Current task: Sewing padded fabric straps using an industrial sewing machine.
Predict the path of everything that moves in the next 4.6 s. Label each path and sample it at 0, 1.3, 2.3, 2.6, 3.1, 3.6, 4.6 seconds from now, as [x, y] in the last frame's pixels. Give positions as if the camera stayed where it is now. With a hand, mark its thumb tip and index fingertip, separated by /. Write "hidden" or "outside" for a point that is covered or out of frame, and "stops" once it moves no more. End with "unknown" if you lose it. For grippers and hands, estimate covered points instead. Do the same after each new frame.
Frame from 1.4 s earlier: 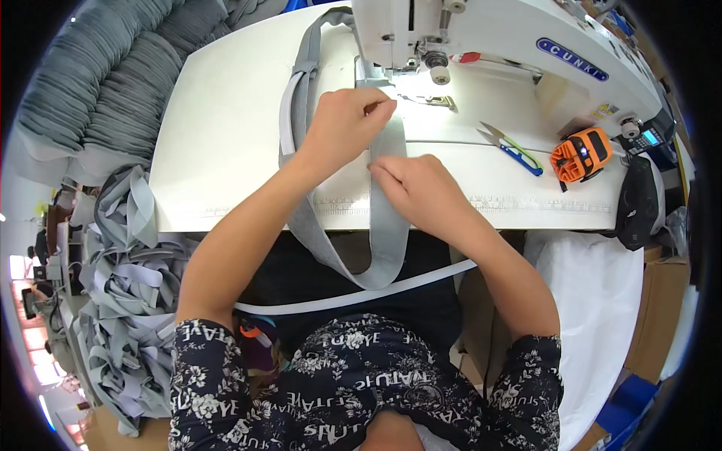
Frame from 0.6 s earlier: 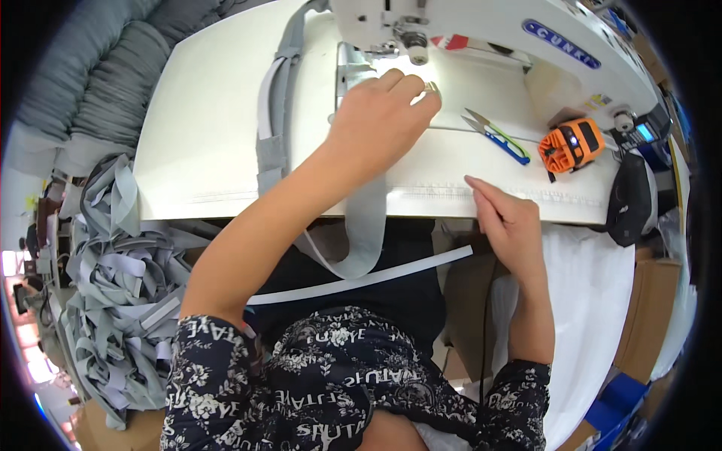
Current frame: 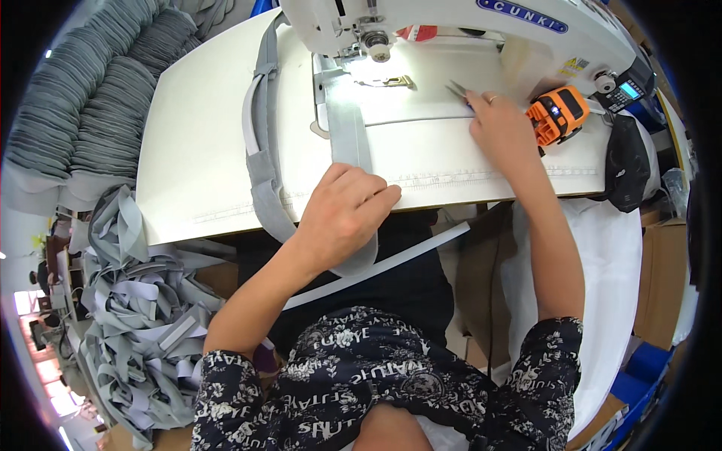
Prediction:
blue and green thread snips: [472, 101] [411, 232] [452, 138] [474, 91] [485, 98] stops
left hand: [382, 205]/[394, 192] [347, 187]/[350, 177] [308, 148]/[310, 139] [335, 108]/[336, 109] [348, 81]/[349, 76] [346, 84]/[346, 80] [344, 89]/[343, 85]
right hand: [484, 114]/[476, 98] [422, 201]/[374, 237] [445, 138]/[441, 138] [466, 90]/[481, 82] [382, 71]/[394, 65] [395, 71]/[401, 71] [381, 117]/[376, 107]

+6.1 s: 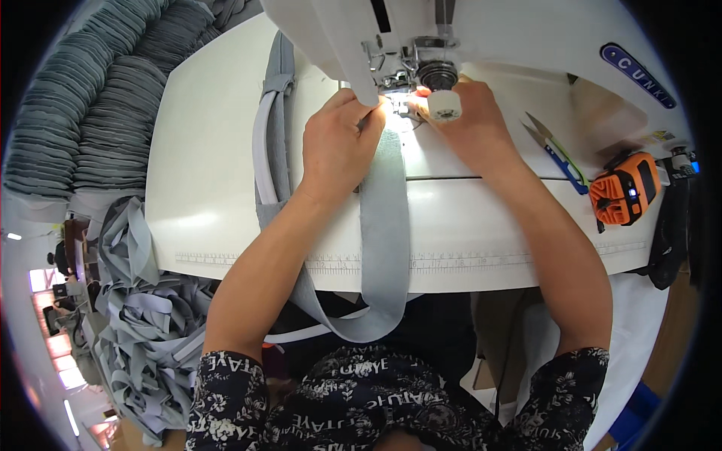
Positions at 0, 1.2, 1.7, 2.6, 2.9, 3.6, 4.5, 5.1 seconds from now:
left hand: [380, 113]/[379, 105] [389, 109]/[388, 101] [388, 107]/[389, 101] [389, 114]/[387, 103] [386, 115]/[383, 104] [391, 136]/[386, 126] [405, 152]/[407, 114] [392, 135]/[390, 123]
right hand: [425, 103]/[430, 98] [405, 107]/[426, 111] [406, 104]/[420, 100] [407, 115]/[428, 115] [412, 115]/[429, 108] [441, 109]/[443, 109] [419, 147]/[419, 143] [410, 127]/[415, 123]

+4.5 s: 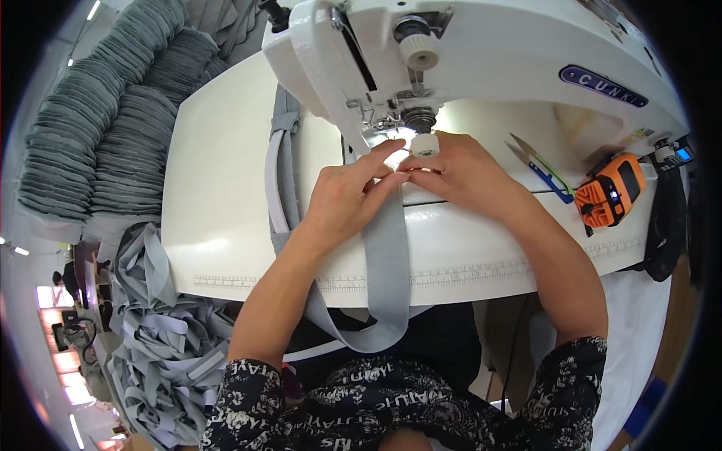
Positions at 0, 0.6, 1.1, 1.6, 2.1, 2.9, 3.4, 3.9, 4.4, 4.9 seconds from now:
left hand: [399, 180]/[399, 145] [387, 165]/[384, 154] [379, 144]/[372, 136] [378, 145]/[371, 135] [374, 142]/[372, 134] [377, 142]/[371, 134] [380, 143]/[372, 135] [375, 144]/[370, 135] stops
right hand: [412, 174]/[412, 170] [403, 157]/[407, 152] [412, 122]/[426, 124] [419, 118]/[427, 117] [419, 123]/[432, 122] [413, 132]/[427, 130] [404, 136]/[399, 137] stops

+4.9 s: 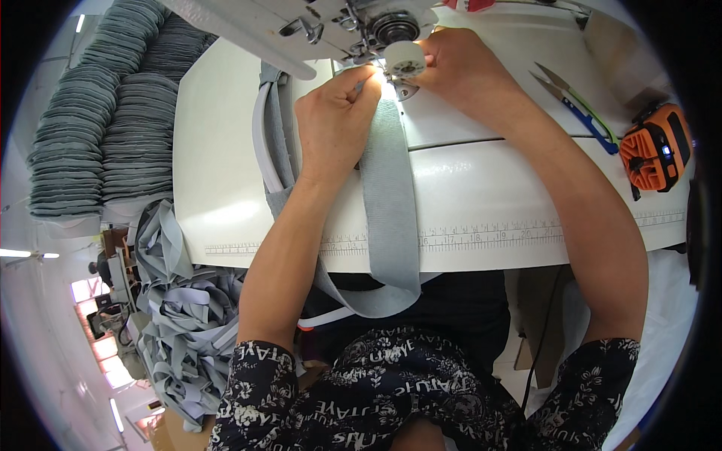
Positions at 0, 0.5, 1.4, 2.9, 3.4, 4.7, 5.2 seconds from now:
white foam padding strip: [334, 316] [334, 316] [334, 316] [334, 316] [334, 316] [334, 316] [438, 247]
left hand: [374, 84]/[372, 77] [376, 81]/[372, 77] [355, 99]/[354, 89] [386, 81]/[389, 75] [421, 124]/[421, 111] [360, 86]/[357, 104] [384, 298]/[379, 297]
right hand: [408, 72]/[402, 73] [410, 70]/[412, 68] [360, 273]/[384, 256] [409, 80]/[443, 78] [451, 116]/[443, 106] [465, 116]/[468, 106] [485, 208]/[482, 202]

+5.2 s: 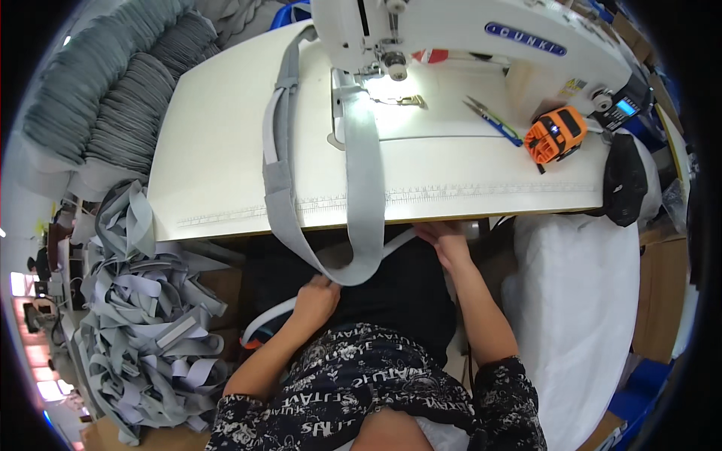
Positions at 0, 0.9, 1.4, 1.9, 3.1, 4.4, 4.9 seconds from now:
white foam padding strip: [389, 247] hidden [479, 259] [414, 276] [420, 254] [409, 246] [415, 241]
left hand: [340, 295]/[335, 294] [582, 289]/[622, 271] [479, 276]/[487, 268] [359, 252]/[367, 254] [364, 151]/[359, 155] [374, 265]/[372, 284] [373, 238]/[350, 218]

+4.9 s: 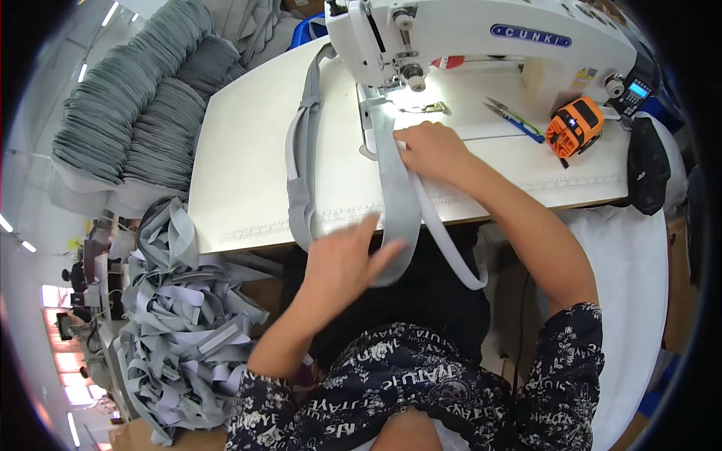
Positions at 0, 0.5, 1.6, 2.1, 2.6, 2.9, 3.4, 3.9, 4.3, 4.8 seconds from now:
grey fabric strap: [400, 220] [395, 220] [389, 210] [387, 217] [384, 218] [387, 218] stops
white foam padding strip: [444, 242] [444, 241] [431, 246] [434, 256] [433, 262] [435, 260] [444, 263] [445, 264] [438, 257] [435, 248]
left hand: [402, 242]/[380, 224] [397, 169]/[384, 166] [367, 106]/[365, 100] [388, 144]/[383, 121] [385, 133]/[382, 120] [387, 140]/[387, 127] [390, 132]/[387, 122] [390, 129]/[386, 116] [389, 133]/[387, 118] [388, 262]/[373, 237]
right hand: [400, 151]/[396, 142] [400, 149]/[387, 132] [395, 157]/[397, 150] [400, 199]/[405, 177] [398, 192]/[409, 181] [400, 189]/[404, 174] [402, 180]/[403, 164] [401, 177]/[403, 163] [400, 177]/[407, 165] [400, 169]/[405, 155]

